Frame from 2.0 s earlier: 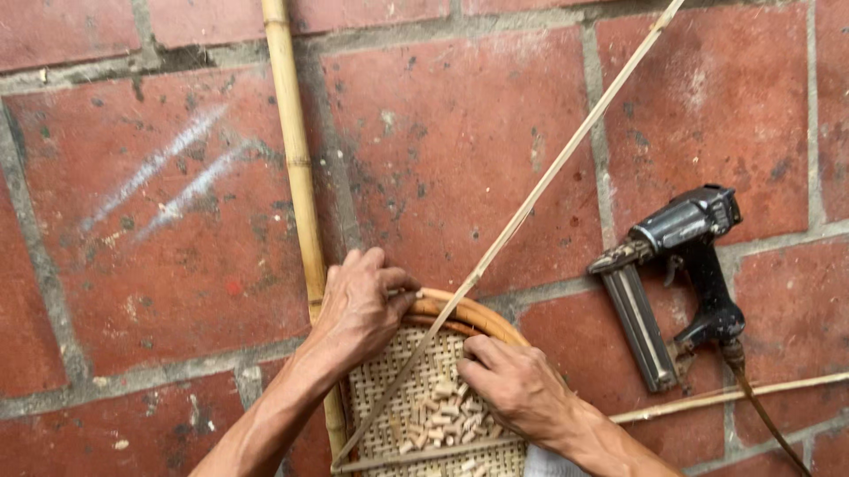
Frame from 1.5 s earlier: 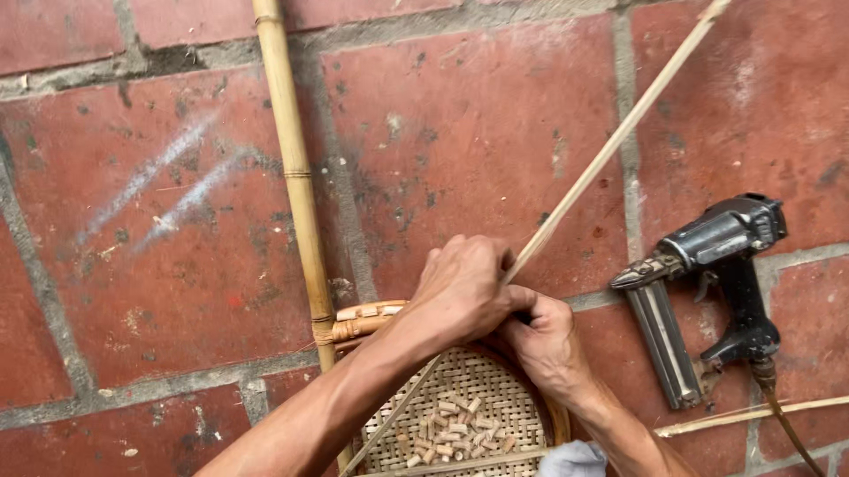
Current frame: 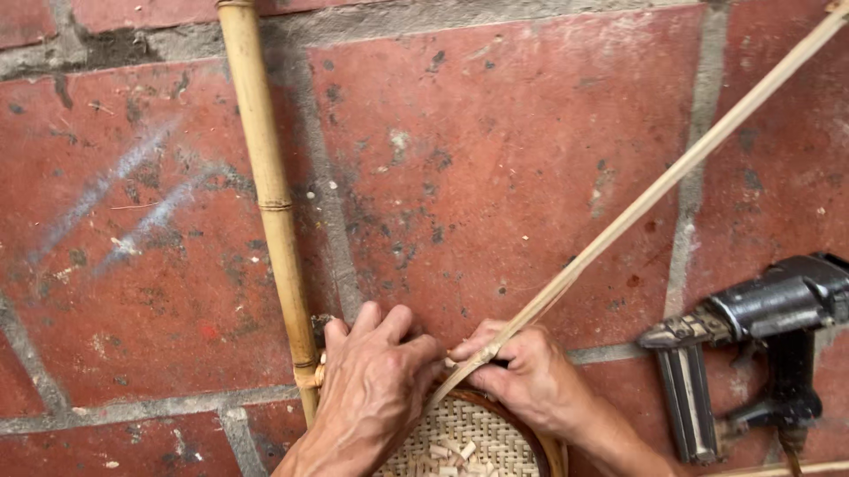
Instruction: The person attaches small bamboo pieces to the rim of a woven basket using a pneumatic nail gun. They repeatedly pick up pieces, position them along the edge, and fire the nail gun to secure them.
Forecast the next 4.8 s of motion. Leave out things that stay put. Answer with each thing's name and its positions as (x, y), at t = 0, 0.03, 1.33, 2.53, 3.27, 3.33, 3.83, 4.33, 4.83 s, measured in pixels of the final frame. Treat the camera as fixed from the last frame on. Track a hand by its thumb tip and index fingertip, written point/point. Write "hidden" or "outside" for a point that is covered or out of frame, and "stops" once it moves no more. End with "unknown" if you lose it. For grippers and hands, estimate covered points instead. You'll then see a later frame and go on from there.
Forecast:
black pneumatic nail gun: (749, 344) (749, 344) (749, 344) (566, 316) (570, 318) (567, 317) (665, 314) (751, 329) (752, 331)
small bamboo piece: (450, 362) (450, 358) hidden (450, 339) (450, 337) (447, 338) (441, 337) (441, 337) hidden
left hand: (436, 368)/(440, 353) (437, 364)/(442, 350) (453, 382)/(446, 355) (410, 344)/(420, 343) (410, 345)/(418, 344) (411, 348)/(417, 345) (400, 350)/(400, 349) (408, 348)/(412, 323) (469, 338)/(459, 331)
right hand: (467, 368)/(454, 352) (470, 369)/(453, 354) (803, 332)/(817, 305) (527, 288)/(559, 278) (525, 304)/(556, 286) (527, 303)/(556, 280) (693, 325)/(672, 280) (790, 328)/(804, 318) (493, 465)/(480, 445)

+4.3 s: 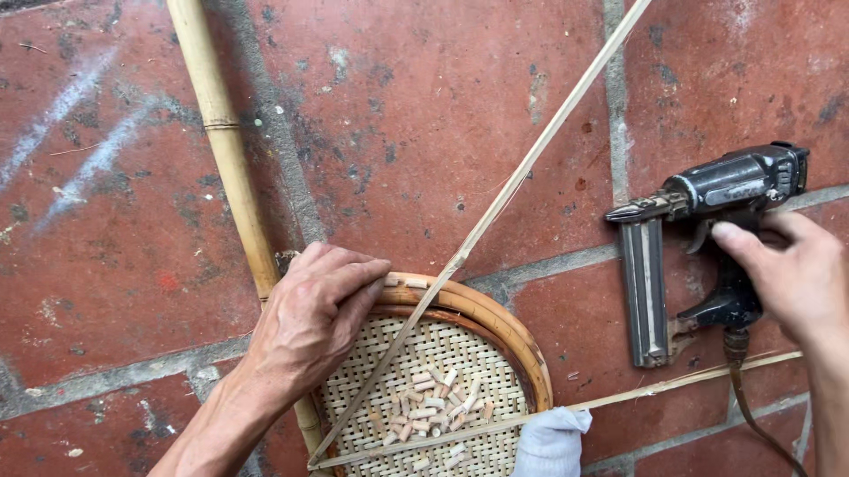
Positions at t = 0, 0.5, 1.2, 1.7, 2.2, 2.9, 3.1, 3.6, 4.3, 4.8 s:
black pneumatic nail gun: (703, 235) (702, 232) (702, 232) (702, 232) (702, 232) (702, 232) (701, 231) (594, 219) (579, 228) (576, 232)
small bamboo piece: hidden hidden hidden (449, 286) hidden hidden hidden hidden (460, 272) (460, 273)
left hand: (382, 286)/(383, 264) (442, 271)/(432, 268) (447, 271)/(437, 260) (445, 268)/(434, 258) (441, 270)/(432, 261) (424, 261)/(433, 261) (426, 258)/(437, 259) (436, 258)/(450, 245) (442, 263)/(454, 244) (440, 261)/(447, 252)
right hand: (736, 228)/(748, 218) (481, 394)/(466, 378) (463, 298)/(452, 286) (463, 297)/(454, 286) (460, 297)/(448, 286) (744, 207)/(756, 201) (715, 238)/(722, 224) (598, 225)/(596, 203) (584, 238)/(571, 222) (579, 246)/(578, 238)

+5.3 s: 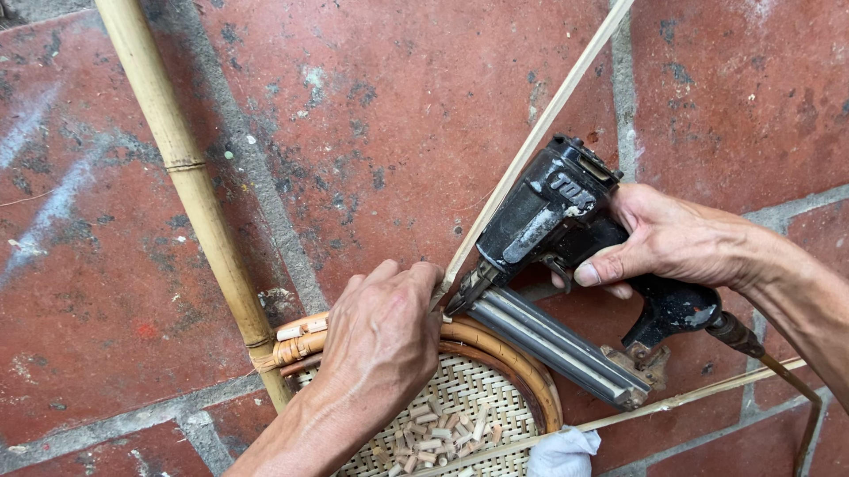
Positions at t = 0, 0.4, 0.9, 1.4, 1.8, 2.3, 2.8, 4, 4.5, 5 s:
black pneumatic nail gun: (573, 265) (570, 267) (724, 209) stops
small bamboo piece: (447, 318) (445, 320) (424, 321) stops
small bamboo piece: hidden hidden hidden hidden hidden (455, 320) (440, 318) (434, 324) (441, 331) hidden
left hand: (422, 306)/(427, 302) (419, 306)/(426, 305) (371, 319)/(371, 283) (351, 326)/(349, 308) (348, 341)/(350, 321) (342, 332)/(343, 313) (340, 327)/(344, 308) (401, 321)/(408, 297) (433, 334)/(420, 316) (446, 330)/(423, 310)
right hand: (573, 283)/(572, 270) (571, 284)/(585, 274) (735, 208)/(711, 189) (525, 399)/(516, 384) (491, 423)/(477, 409) (465, 334)/(458, 327) (449, 324)/(447, 316) (446, 332)/(443, 316) (455, 333)/(450, 320) (455, 328)/(450, 316)

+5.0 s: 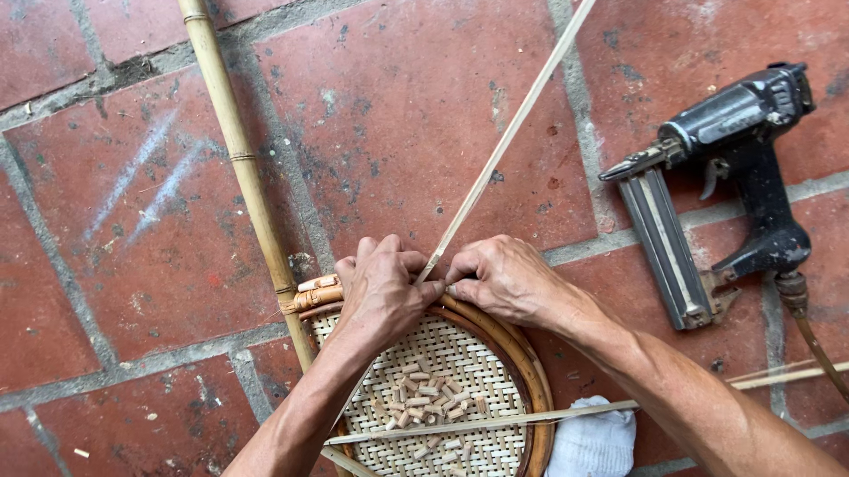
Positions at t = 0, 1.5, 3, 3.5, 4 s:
black pneumatic nail gun: (712, 179) (550, 232) (724, 210) (713, 217) (713, 217)
left hand: (445, 290)/(430, 276) (441, 280)/(423, 271) (350, 276)/(353, 265) (374, 386)/(374, 369) (388, 401)/(389, 385)
right hand: (456, 292)/(454, 286) (556, 237)/(541, 211) (732, 216)/(733, 207) (491, 390)/(494, 382) (451, 407)/(454, 394)

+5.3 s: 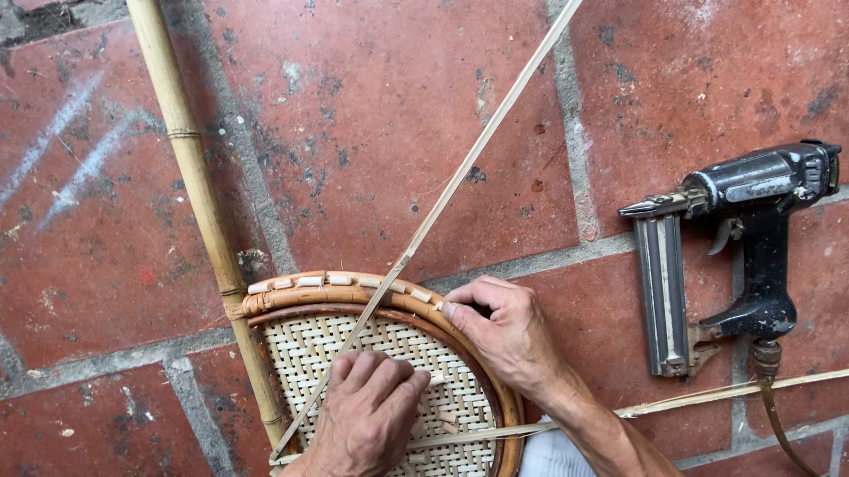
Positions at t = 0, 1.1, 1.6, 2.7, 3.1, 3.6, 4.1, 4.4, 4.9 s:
black pneumatic nail gun: (724, 236) (724, 236) (724, 236) (577, 291) (571, 290) (571, 286) (693, 212) (720, 240) (720, 240)
left hand: (414, 402)/(424, 372) (415, 369)/(432, 304) (411, 368)/(431, 305) (415, 375)/(431, 313) (415, 372)/(431, 313) (416, 373)/(431, 314) (415, 398)/(417, 381) (455, 439)/(465, 412) (433, 400)/(441, 375)
right hand: (446, 309)/(445, 306) (448, 304)/(444, 302) (461, 319)/(436, 309) (563, 268)/(564, 271) (562, 270)/(560, 271) (574, 260)/(569, 260) (740, 186)/(750, 172) (521, 420)/(514, 406) (475, 350)/(471, 341)

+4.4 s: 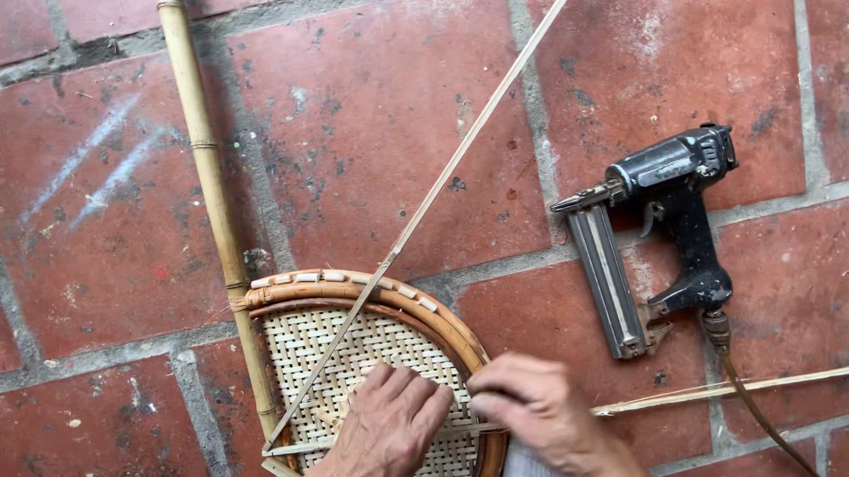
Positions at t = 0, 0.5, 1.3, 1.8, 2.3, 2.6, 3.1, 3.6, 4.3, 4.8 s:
black pneumatic nail gun: (650, 220) (650, 220) (650, 220) (631, 235) (559, 284) (544, 283) (542, 278) (540, 276) (678, 240) (679, 241)
left hand: (431, 419)/(441, 393) (412, 382)/(419, 357) (411, 373)/(428, 318) (409, 367)/(427, 317) (416, 367)/(428, 316) (416, 363)/(426, 314) (416, 360)/(426, 311) (415, 361)/(426, 310) (363, 394)/(372, 368) (356, 421)/(355, 408)
right hand: (491, 398)/(486, 386) (452, 337)/(449, 329) (447, 333)/(442, 320) (636, 229)/(639, 208) (546, 274)/(537, 273) (538, 278)/(528, 275) (541, 280)/(528, 275) (542, 278)/(528, 272) (706, 223)/(675, 219) (500, 366)/(491, 358)

